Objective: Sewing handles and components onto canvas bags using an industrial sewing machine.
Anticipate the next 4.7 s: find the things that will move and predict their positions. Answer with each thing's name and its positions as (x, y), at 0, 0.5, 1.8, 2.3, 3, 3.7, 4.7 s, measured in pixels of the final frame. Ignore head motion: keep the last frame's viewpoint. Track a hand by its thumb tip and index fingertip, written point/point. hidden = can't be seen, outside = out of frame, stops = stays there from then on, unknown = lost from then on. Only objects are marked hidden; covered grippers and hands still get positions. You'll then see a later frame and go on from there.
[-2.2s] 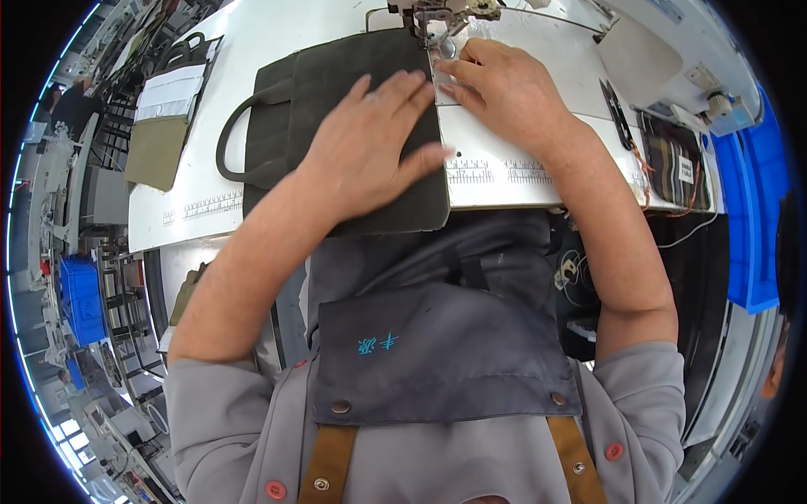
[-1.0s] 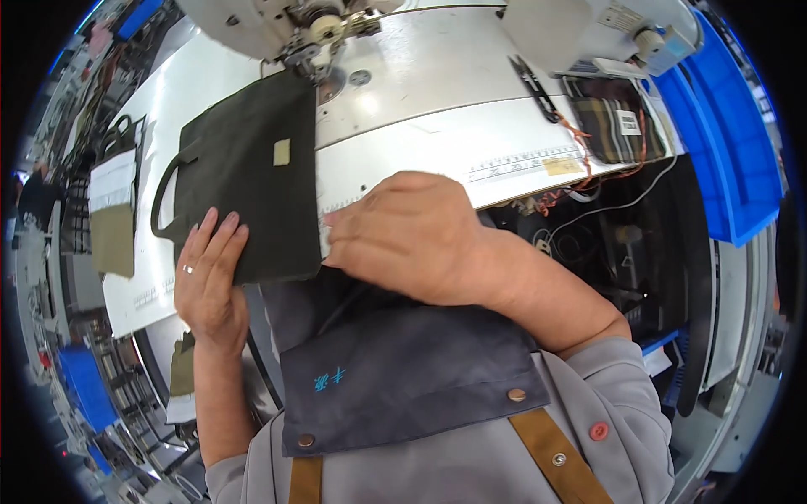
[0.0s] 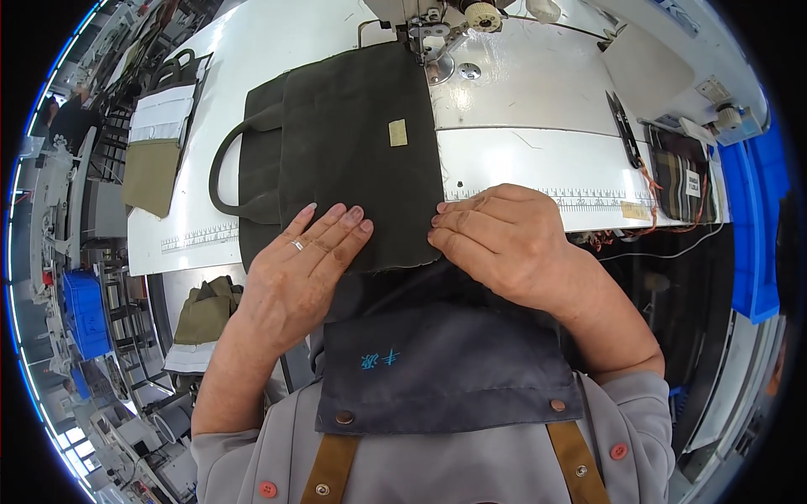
left hand: (326, 256)/(362, 219) (359, 264)/(387, 224) (369, 246)/(383, 238) (392, 257)/(398, 244) (373, 248)/(400, 237) (390, 272)/(421, 245) (386, 249)/(396, 234)
right hand: (451, 238)/(450, 234) (445, 249)/(459, 247) (451, 241)/(443, 212) (456, 242)/(445, 227) (449, 245)/(447, 235) (455, 257)/(454, 247) (435, 255)/(434, 245)

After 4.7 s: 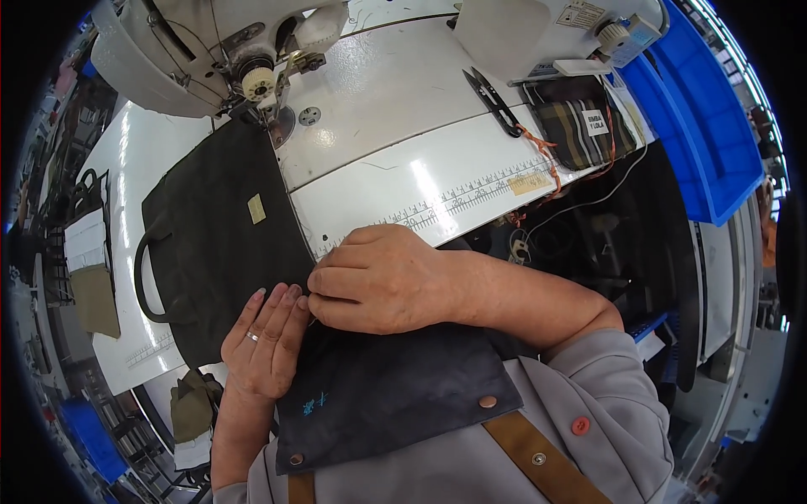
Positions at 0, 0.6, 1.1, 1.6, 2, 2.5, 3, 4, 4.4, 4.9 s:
dark green canvas bag panel with handle and olive-white lining: (224, 239) (227, 240) (213, 209) (202, 165) (196, 173) (201, 172) (202, 165) (197, 160) (193, 152) (184, 136)
left hand: (297, 313)/(298, 299) (314, 278)/(309, 221) (295, 231)/(295, 174) (269, 158)/(262, 130) (252, 166)/(245, 144) (270, 197)/(269, 188) (268, 201)/(265, 181) (280, 198)/(280, 178) (276, 187)/(280, 167) (267, 155)/(272, 136)
right hand: (336, 307)/(330, 300) (358, 303)/(359, 301) (338, 255)/(338, 247) (308, 190)/(308, 179) (289, 180)/(301, 171) (294, 177)/(296, 168) (293, 178)/(292, 170) (307, 174)/(308, 166) (305, 164)/(303, 157) (304, 153)/(296, 136)

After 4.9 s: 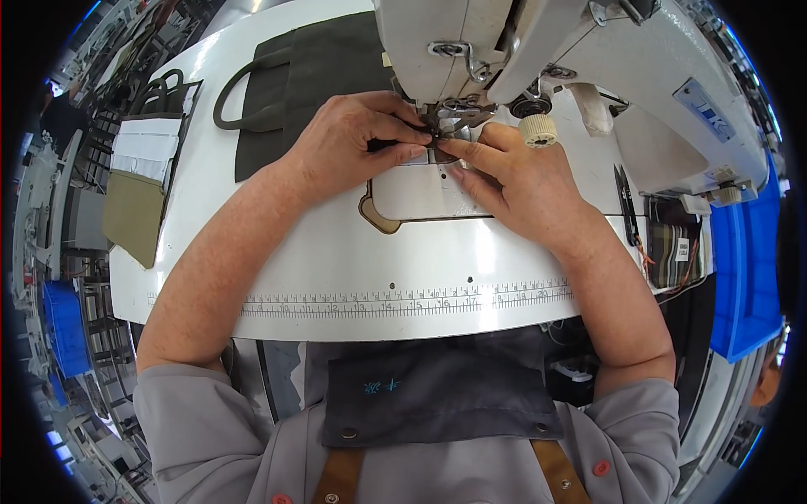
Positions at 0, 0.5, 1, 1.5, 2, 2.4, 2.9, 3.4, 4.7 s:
dark green canvas bag panel with handle and olive-white lining: (325, 88) (310, 111) (299, 131) (300, 138) (339, 238) (340, 238) (337, 231) (339, 227) (331, 150)
left hand: (412, 153)/(424, 137) (410, 163)/(427, 142) (405, 165)/(424, 133) (408, 158)/(419, 126) (411, 218)/(409, 140) (409, 216)/(423, 142) (418, 214)/(435, 168) (407, 269)/(437, 244) (420, 201)/(426, 158)
right hand: (456, 174)/(452, 151) (457, 171)/(453, 149) (455, 170)/(448, 149) (461, 170)/(454, 149) (440, 168)/(432, 144) (448, 167)/(443, 150) (464, 164)/(453, 151) (464, 191)/(454, 179) (464, 183)/(459, 174)

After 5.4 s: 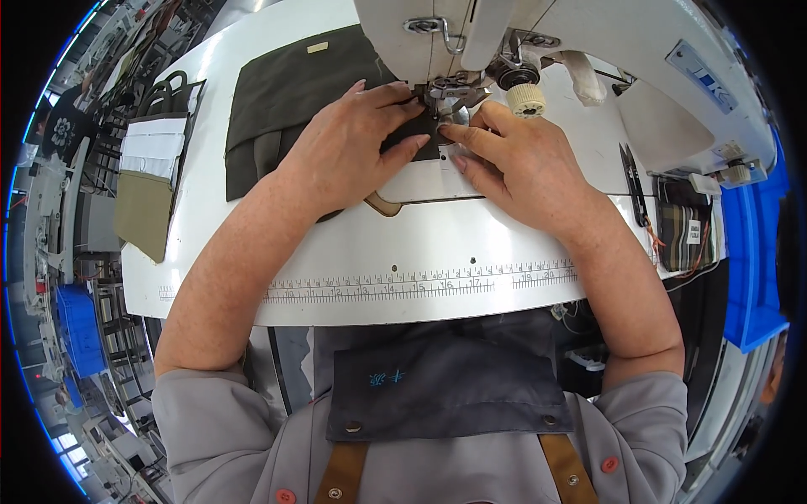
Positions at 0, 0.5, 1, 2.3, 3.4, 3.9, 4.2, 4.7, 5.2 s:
dark green canvas bag panel with handle and olive-white lining: (325, 111) (305, 138) (307, 203) (108, 332) (200, 354) stops
dark green canvas bag panel with handle and olive-white lining: (148, 179) (148, 179) (148, 179) (148, 179) (148, 179) (148, 179) (148, 179) (161, 161) (95, 227)
left hand: (419, 140)/(416, 107) (394, 157)/(401, 113) (367, 340)/(360, 258) (85, 408)/(107, 407) (196, 382)/(198, 396) (146, 355)/(145, 355) (133, 216)/(130, 215) (195, 90)/(182, 102) (51, 166)/(55, 157)
right hand: (462, 158)/(454, 135) (447, 158)/(442, 139) (443, 153)/(438, 134) (480, 139)/(458, 118) (509, 113)/(489, 96) (498, 134)/(478, 115) (492, 144)/(473, 122) (494, 161)/(475, 135) (483, 159)/(466, 138)

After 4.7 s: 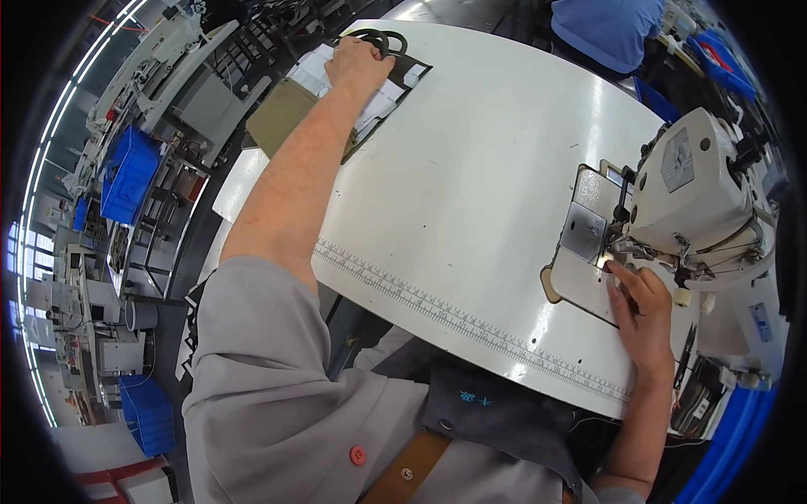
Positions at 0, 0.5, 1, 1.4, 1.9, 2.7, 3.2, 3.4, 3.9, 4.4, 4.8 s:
dark green canvas bag panel with handle and olive-white lining: (322, 98) (248, 116) (425, 381) (445, 273) (477, 279) (471, 279) (474, 279) (472, 279) (479, 277) (506, 257) (506, 261)
left hand: (393, 60)/(372, 60) (243, 19)/(246, 14) (276, 258)/(313, 216) (488, 152)/(504, 132) (552, 283)/(554, 265) (554, 278)/(549, 272) (555, 277)/(553, 268) (558, 277)/(563, 266) (541, 313)/(571, 270) (554, 280)/(585, 233) (548, 280)/(581, 239)
right hand: (613, 290)/(612, 265) (609, 286)/(607, 265) (599, 278)/(597, 262) (596, 285)/(594, 268) (581, 306)/(579, 285) unknown

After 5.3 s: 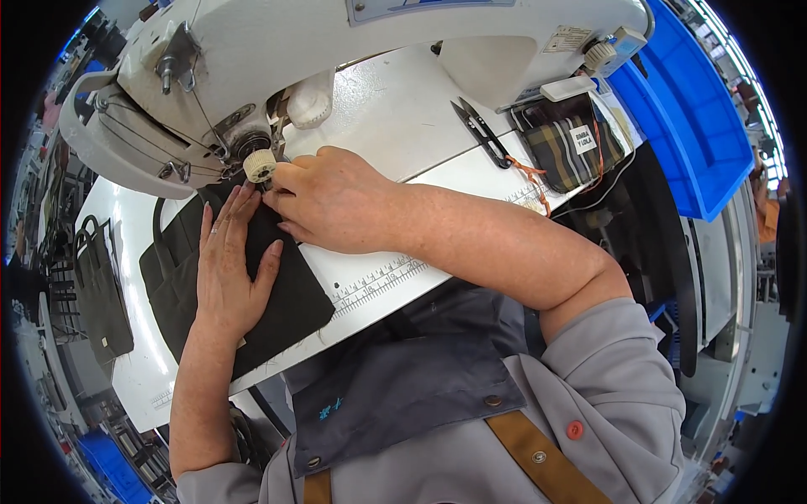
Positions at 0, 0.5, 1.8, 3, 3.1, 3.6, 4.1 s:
dark green canvas bag panel with handle and olive-white lining: (235, 277) (234, 279) (228, 274) (228, 264) (228, 267) (227, 261) (222, 252)
left hand: (270, 243)/(254, 192) (270, 242)/(256, 192) (290, 238)/(268, 184) (287, 223)/(264, 175) (289, 225)/(265, 176) (287, 221)/(261, 173) (285, 215)/(255, 169)
right hand: (289, 230)/(278, 204) (290, 227)/(276, 200) (304, 216)/(287, 188) (305, 210)/(286, 180) stops

